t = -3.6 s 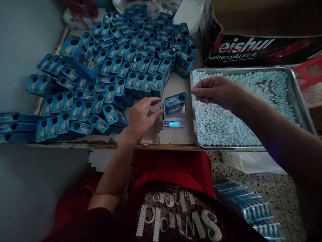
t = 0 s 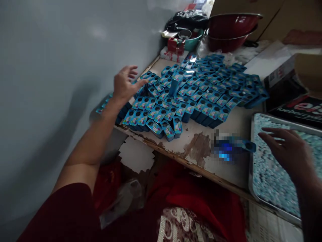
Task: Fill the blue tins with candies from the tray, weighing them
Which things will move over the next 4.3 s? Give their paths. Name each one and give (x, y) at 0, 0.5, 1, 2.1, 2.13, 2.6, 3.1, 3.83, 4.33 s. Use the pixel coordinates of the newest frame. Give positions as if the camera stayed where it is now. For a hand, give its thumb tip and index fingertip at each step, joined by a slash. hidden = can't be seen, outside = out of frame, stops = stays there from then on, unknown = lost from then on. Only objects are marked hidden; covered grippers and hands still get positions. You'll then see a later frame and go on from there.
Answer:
blue candy tin: (242, 145) (242, 145) (242, 145) (242, 145) (242, 145) (242, 145) (242, 145) (238, 144) (235, 143)
blue candy tin: (176, 83) (208, 103) (236, 121) (245, 121) stops

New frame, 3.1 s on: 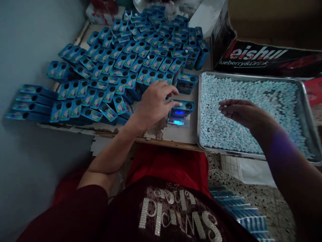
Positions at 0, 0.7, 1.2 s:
left hand: (177, 101)/(177, 97) (212, 103)/(216, 87) (185, 121)/(178, 94)
right hand: (222, 110)/(221, 106) (231, 109)/(228, 107) (210, 102)/(207, 109)

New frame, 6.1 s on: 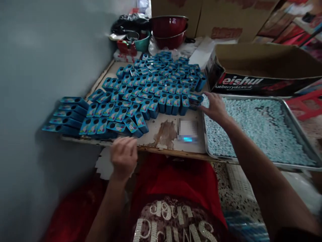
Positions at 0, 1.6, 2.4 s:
blue candy tin: (196, 100) (192, 123) (191, 122)
left hand: (136, 146)/(141, 141) (166, 131)/(170, 125) (185, 129)/(183, 113)
right hand: (198, 104)/(198, 92) (215, 129)/(219, 130) (214, 125)/(216, 126)

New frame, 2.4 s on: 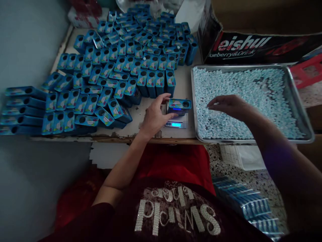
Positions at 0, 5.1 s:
blue candy tin: (119, 112) (209, 84)
left hand: (174, 114)/(170, 96) (216, 100)/(221, 103)
right hand: (206, 107)/(208, 108) (217, 99)/(213, 100)

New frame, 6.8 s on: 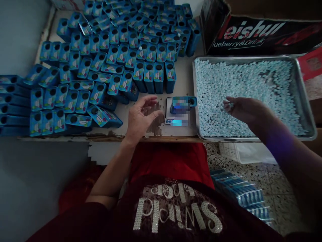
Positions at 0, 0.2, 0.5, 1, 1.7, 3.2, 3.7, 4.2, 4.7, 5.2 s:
blue candy tin: (184, 104) (184, 104) (184, 104) (191, 105) (191, 93) hidden hidden (8, 68) stops
blue candy tin: (171, 75) (171, 75) (171, 75) (171, 75) (171, 75) (185, 103) (180, 104) (180, 104) (180, 104) (185, 106)
left hand: (162, 112)/(157, 98) (167, 111)/(160, 92) (174, 111)/(166, 90) (184, 106)/(195, 101) (196, 100)/(193, 89) unknown
right hand: (225, 102)/(228, 97) (214, 98)/(210, 96) (210, 89)/(209, 89) (215, 91)/(218, 88) (213, 100)/(211, 94) (188, 104)/(189, 106) (211, 124)/(207, 109) (219, 109)/(217, 109) (218, 104)/(215, 103) (210, 101)/(208, 97)

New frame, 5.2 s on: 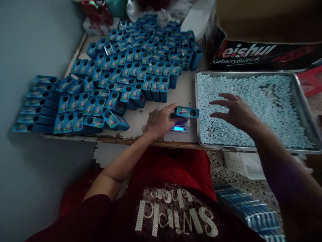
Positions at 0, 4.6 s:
blue candy tin: (186, 113) (51, 76)
left hand: (181, 116)/(185, 108) (159, 117)/(161, 103)
right hand: (210, 109)/(208, 106) (220, 119)/(218, 118)

